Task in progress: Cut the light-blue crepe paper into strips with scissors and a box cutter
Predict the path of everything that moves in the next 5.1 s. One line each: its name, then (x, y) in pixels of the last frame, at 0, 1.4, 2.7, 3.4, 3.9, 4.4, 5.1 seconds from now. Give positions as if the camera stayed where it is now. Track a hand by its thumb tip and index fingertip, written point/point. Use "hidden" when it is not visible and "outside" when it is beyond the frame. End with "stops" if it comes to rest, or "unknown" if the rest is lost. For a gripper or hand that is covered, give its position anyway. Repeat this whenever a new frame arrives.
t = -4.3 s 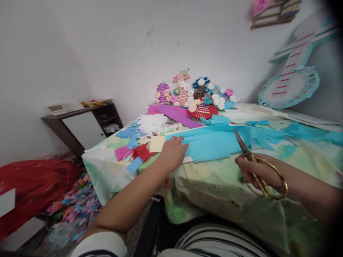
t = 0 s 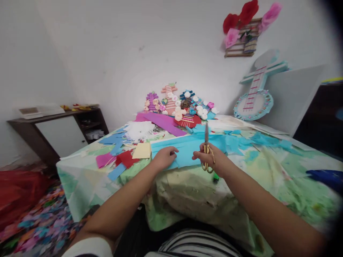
gold-handled scissors: (207, 150) (206, 155) (251, 162) (181, 143) (176, 142) (176, 143) (176, 145)
left hand: (174, 155)/(178, 152) (178, 152)/(180, 148) (169, 172)/(168, 166) (160, 147)/(160, 150) (159, 137)/(158, 140) (164, 147)/(161, 139) (165, 153)/(165, 152)
right hand: (194, 153)/(200, 155) (197, 157)/(205, 159) (233, 156)/(234, 167) (175, 146)/(178, 145) (174, 148)/(177, 144) unknown

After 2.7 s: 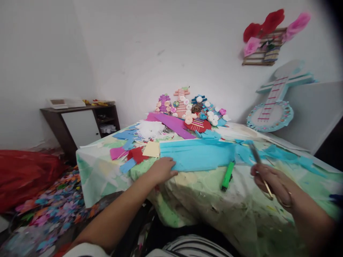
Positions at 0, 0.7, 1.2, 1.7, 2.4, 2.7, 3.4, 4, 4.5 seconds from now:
gold-handled scissors: (265, 175) (190, 147) (185, 145) (185, 147) stops
left hand: (177, 174)/(176, 167) (170, 148)/(170, 151) (169, 138)/(169, 141) (173, 148)/(171, 141) (174, 155)/(174, 153) (175, 153)/(173, 154) (174, 150)/(172, 152) (170, 157)/(170, 157) (172, 146)/(171, 147)
right hand: (246, 166)/(245, 178) (185, 149)/(187, 148) (182, 151)/(185, 147) unknown

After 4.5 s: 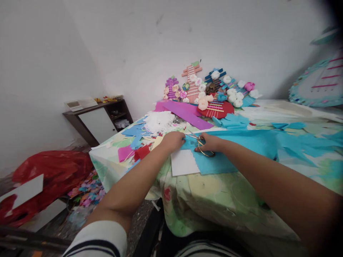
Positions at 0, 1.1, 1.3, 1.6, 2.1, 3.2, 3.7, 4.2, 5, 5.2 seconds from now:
gold-handled scissors: (200, 142) (202, 141) (202, 140) (202, 140) (207, 133) (182, 145) (178, 145) (179, 143) (172, 145) (174, 145)
long light-blue crepe paper sheet: (228, 155) (228, 153) (228, 153) (227, 153) (222, 154) (213, 156) (209, 155) (209, 157) (204, 158) (204, 157)
left hand: (184, 141)/(183, 142) (183, 139)/(180, 139) (183, 136)/(180, 137) (180, 135)/(178, 137) (189, 161)/(186, 162) (191, 176)/(188, 172) stops
right hand: (196, 151)/(199, 140) (196, 148)/(200, 140) (196, 146)/(201, 140) (196, 145)/(200, 139) (200, 137)/(203, 136) (181, 153)/(180, 145) (182, 148)/(179, 146) (182, 148)/(178, 145) (174, 149)/(172, 146) (174, 148)/(172, 146)

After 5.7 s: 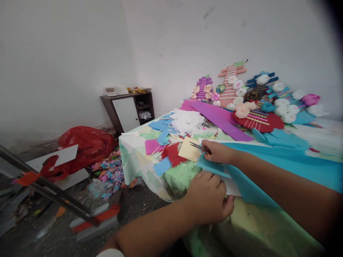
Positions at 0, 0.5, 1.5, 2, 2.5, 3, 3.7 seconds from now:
gold-handled scissors: (206, 151) (204, 154) (211, 152) (211, 153) (209, 155) (211, 155) (216, 150)
right hand: (207, 155)/(205, 152) (208, 155)/(204, 153) (212, 156)/(209, 153) (215, 157)/(211, 154) (214, 158)/(208, 155) (217, 158)/(211, 156) (222, 157)/(216, 152)

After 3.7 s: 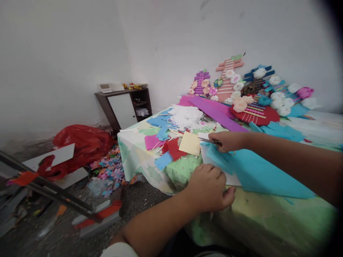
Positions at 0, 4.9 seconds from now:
long light-blue crepe paper sheet: (257, 168) (285, 166)
left hand: (232, 191)/(222, 182) (218, 151)/(216, 149)

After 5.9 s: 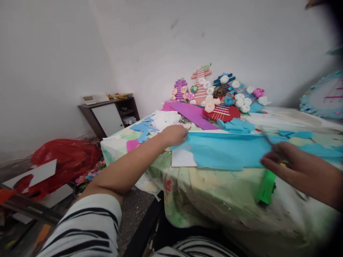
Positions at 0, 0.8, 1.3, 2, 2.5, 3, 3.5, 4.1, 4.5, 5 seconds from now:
gold-handled scissors: (279, 156) (212, 144) (212, 149) (210, 149) (220, 143) (214, 155) (211, 164) (207, 165) (214, 181) (213, 177)
long light-blue crepe paper sheet: (228, 150) (219, 154) (217, 157) (210, 154) (217, 152) (228, 145) (225, 146) (219, 149) (214, 149) (215, 151)
left hand: (186, 138)/(184, 139) (185, 172)/(185, 170) (186, 178)/(186, 172) (187, 173)/(186, 169) (178, 140)/(177, 141) (188, 118)/(189, 119) (184, 122)/(184, 124) (187, 177)/(188, 176) (185, 184)/(186, 181) (189, 191)/(189, 189)
right hand: (262, 160)/(268, 161) (211, 149)/(211, 143) (212, 150)/(214, 146) (211, 149)/(212, 147) (212, 146)/(217, 145) (203, 146)/(207, 165) (199, 153)/(198, 163) (196, 153)/(203, 169) (201, 167)/(207, 189) (199, 167)/(204, 188)

